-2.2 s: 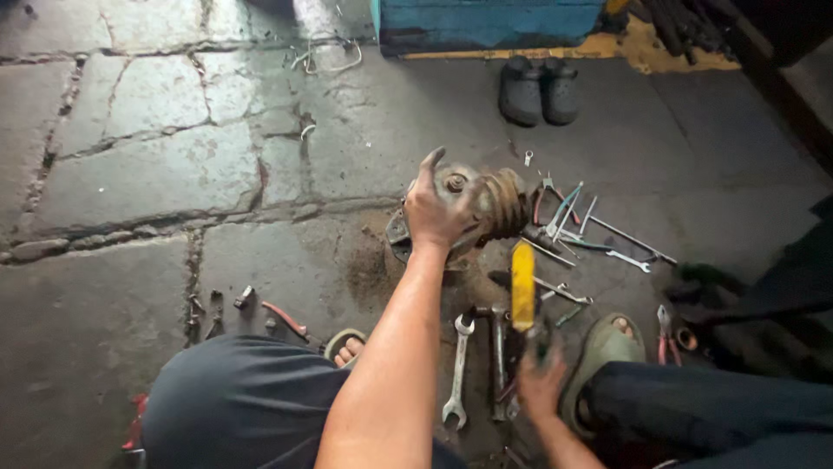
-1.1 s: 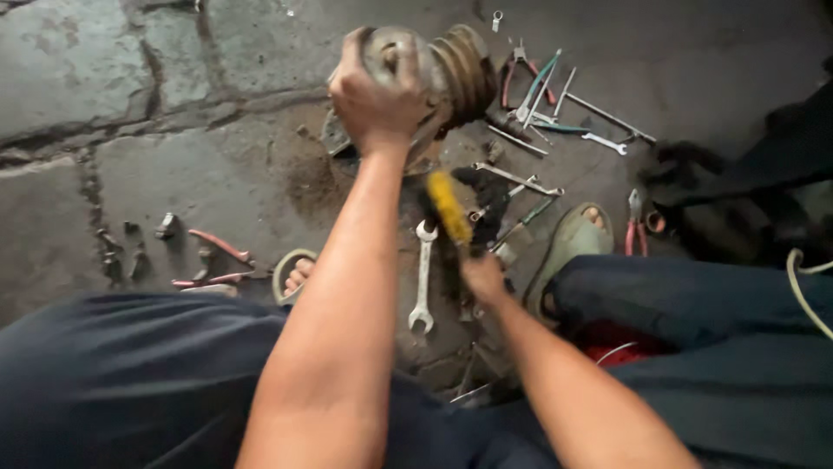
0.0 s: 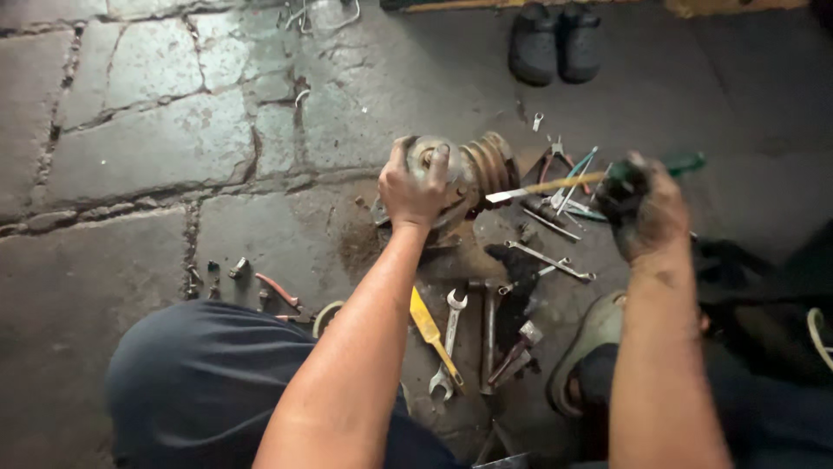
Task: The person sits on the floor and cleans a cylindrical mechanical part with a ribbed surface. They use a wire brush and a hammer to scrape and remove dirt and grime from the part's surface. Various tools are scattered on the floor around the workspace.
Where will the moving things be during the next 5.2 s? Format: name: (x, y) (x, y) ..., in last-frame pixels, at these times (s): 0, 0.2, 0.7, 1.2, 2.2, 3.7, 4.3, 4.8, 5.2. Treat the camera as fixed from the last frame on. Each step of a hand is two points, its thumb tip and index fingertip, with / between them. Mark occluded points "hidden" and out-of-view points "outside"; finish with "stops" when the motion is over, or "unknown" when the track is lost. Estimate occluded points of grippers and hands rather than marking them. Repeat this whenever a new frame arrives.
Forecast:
rusty ribbed cylindrical mechanical part: (449, 189) (455, 195) (453, 211) stops
green-handled flat screwdriver: (601, 176) (612, 110) (510, 398) (530, 362) (532, 362) (515, 342) (506, 293) (505, 327) (502, 331)
left hand: (443, 147)/(416, 138) (455, 150)/(425, 134) (493, 224)/(498, 232) (501, 239)/(500, 237) (497, 244)/(500, 232) (489, 247)/(483, 240) (485, 227)/(484, 225) (483, 259)/(486, 241) (485, 258)/(486, 243)
right hand: (640, 153)/(631, 163) (615, 101)/(674, 55) (508, 320)/(504, 276) (506, 276)/(510, 265) (503, 282)/(511, 267) (501, 276)/(498, 269) (535, 252)/(494, 244) (527, 285)/(501, 284) (511, 267)/(494, 269)

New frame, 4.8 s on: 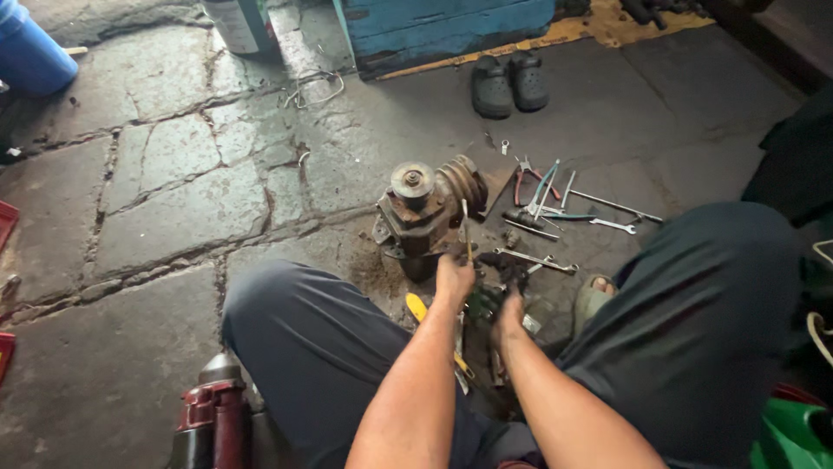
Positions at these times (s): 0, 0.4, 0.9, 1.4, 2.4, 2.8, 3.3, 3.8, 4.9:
green-handled flat screwdriver: (471, 264) (469, 263) (470, 265) (475, 230) (472, 251) (475, 258) (474, 262) (469, 280) (451, 299)
left hand: (470, 263)/(469, 248) (470, 260)/(468, 248) (436, 227)/(416, 207) (426, 199)/(411, 165) (419, 192)/(406, 158) (418, 191)/(411, 155) (417, 200)/(408, 165) (418, 198)/(404, 161) (399, 160)/(390, 170)
right hand: (513, 279)/(491, 284) (494, 263)/(482, 271) (468, 272)/(477, 258) (463, 249)/(470, 229) (479, 273)/(474, 254) (478, 272)/(474, 249) (480, 290)/(475, 257) (473, 294)/(470, 271) (457, 291)/(457, 306)

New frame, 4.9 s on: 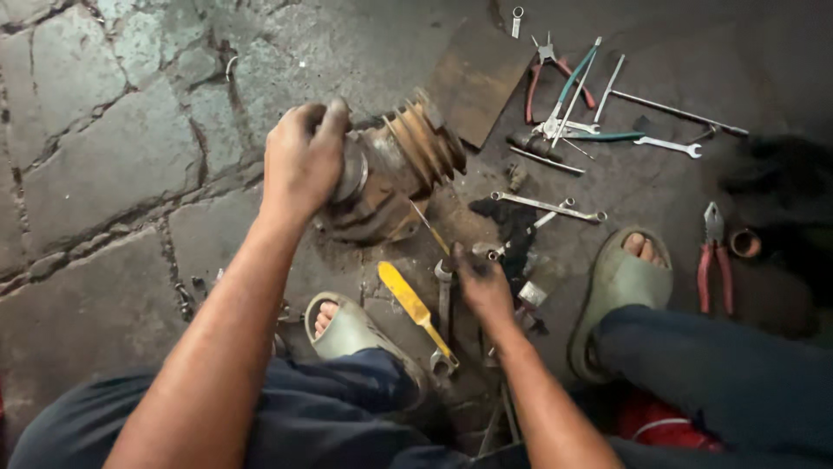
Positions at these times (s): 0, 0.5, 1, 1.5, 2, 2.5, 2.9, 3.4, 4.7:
green-handled flat screwdriver: (452, 258) (456, 267) (460, 256) (458, 254) (448, 253) (448, 254) (443, 251) (430, 247) (432, 249)
left hand: (338, 104)/(334, 112) (356, 129)/(356, 125) (357, 130)/(353, 115) (365, 129)/(358, 123) (371, 132)/(364, 136) (383, 147)/(359, 147) (373, 190)/(371, 162) (367, 135)/(344, 122) (359, 132)/(340, 122)
right hand: (458, 253)/(461, 263) (449, 258)/(448, 266) (460, 258)/(460, 256) (462, 266)/(456, 235) (453, 289)/(444, 263) (449, 275)/(444, 265) (446, 277)/(438, 264) (434, 288)/(434, 260) (435, 283)/(437, 251)

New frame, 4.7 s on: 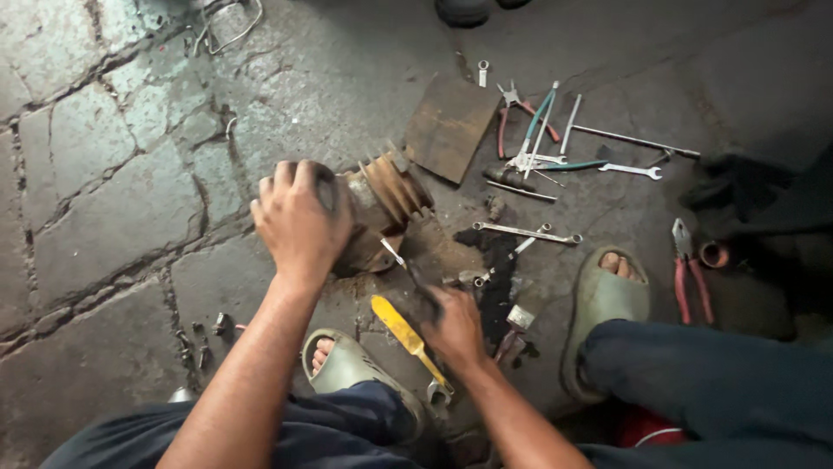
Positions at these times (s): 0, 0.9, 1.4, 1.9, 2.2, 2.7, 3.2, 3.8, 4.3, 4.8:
green-handled flat screwdriver: (422, 284) (442, 299) (454, 307) (451, 307) (456, 304) (445, 319) (425, 318) (471, 264) (464, 256) (479, 242)
left hand: (341, 183)/(322, 175) (356, 188)/(338, 188) (355, 190)/(339, 188) (361, 191)/(344, 186) (360, 191)/(344, 186) (366, 196)/(346, 186) (375, 194)/(357, 184) (367, 202)/(356, 167) (346, 209)/(332, 172) (346, 224)/(326, 178)
right hand: (427, 318)/(427, 285) (435, 295)/(435, 284) (435, 297)/(435, 300) (437, 298)/(438, 305) (441, 291)/(436, 295) (429, 298)/(432, 299) (418, 302)/(424, 294) (473, 232)/(460, 246) (463, 210)/(449, 208) (472, 212)/(464, 219)

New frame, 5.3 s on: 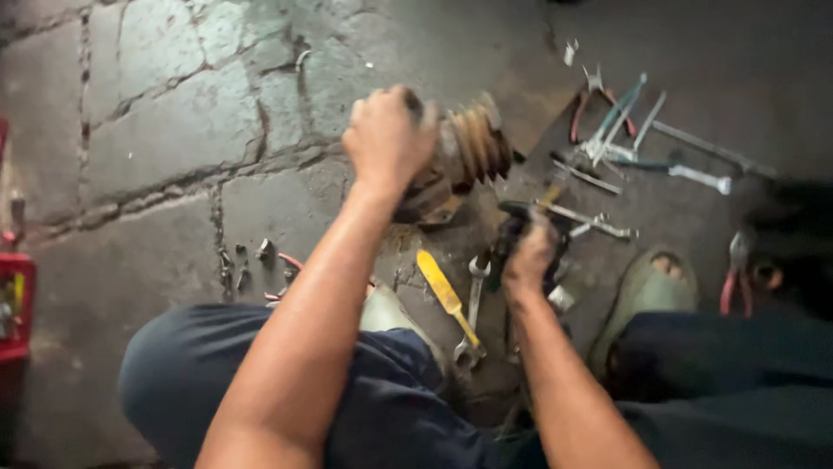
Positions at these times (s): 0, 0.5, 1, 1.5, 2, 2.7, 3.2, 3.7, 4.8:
rusty ribbed cylindrical mechanical part: (436, 159) (442, 159) (444, 149) (442, 151) (438, 148) (442, 149) (478, 158) (482, 137) (454, 160)
green-handled flat screwdriver: (531, 228) (483, 233) (478, 230) (474, 231) (474, 217) (484, 211) hidden hidden (495, 210)
left hand: (432, 104)/(409, 106) (424, 109)/(414, 107) (427, 106)/(419, 105) (433, 108)/(421, 107) (434, 102)/(421, 100) (433, 100)/(423, 100) (464, 122)/(444, 117) (472, 115)/(451, 108) (448, 112)/(434, 110)
right hand: (536, 215)/(511, 211) (478, 232)/(481, 225) (476, 225)/(478, 226) (471, 224)/(477, 214) (472, 211)/(472, 209) (478, 211)/(483, 214) (438, 124)/(447, 124) (469, 137)/(478, 140) (486, 215)/(491, 198)

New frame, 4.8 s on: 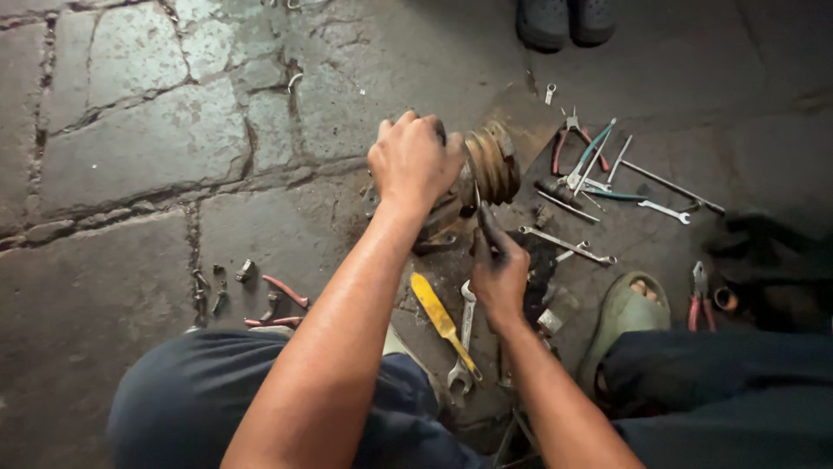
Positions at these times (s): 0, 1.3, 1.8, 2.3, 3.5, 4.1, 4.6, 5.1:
green-handled flat screwdriver: (488, 232) (486, 225) (491, 220) (485, 211) (580, 317) (570, 319) stops
small paintbrush with dark red handle: (541, 334) (541, 334) (541, 334) (541, 334) (541, 334) (529, 335) (552, 335) (586, 154)
left hand: (453, 138)/(438, 136) (452, 133)/(434, 134) (450, 133)/(432, 132) (441, 130)/(431, 138) (438, 125)/(425, 133) (430, 116)/(417, 129) (432, 116)/(424, 129) (419, 116)/(402, 120)
right hand: (480, 237)/(484, 220) (481, 242)/(480, 222) (476, 231)/(477, 222) (480, 236)/(483, 216) (577, 309)/(599, 312) (519, 328)/(529, 337) (566, 301)/(578, 311) (621, 136)/(616, 126)

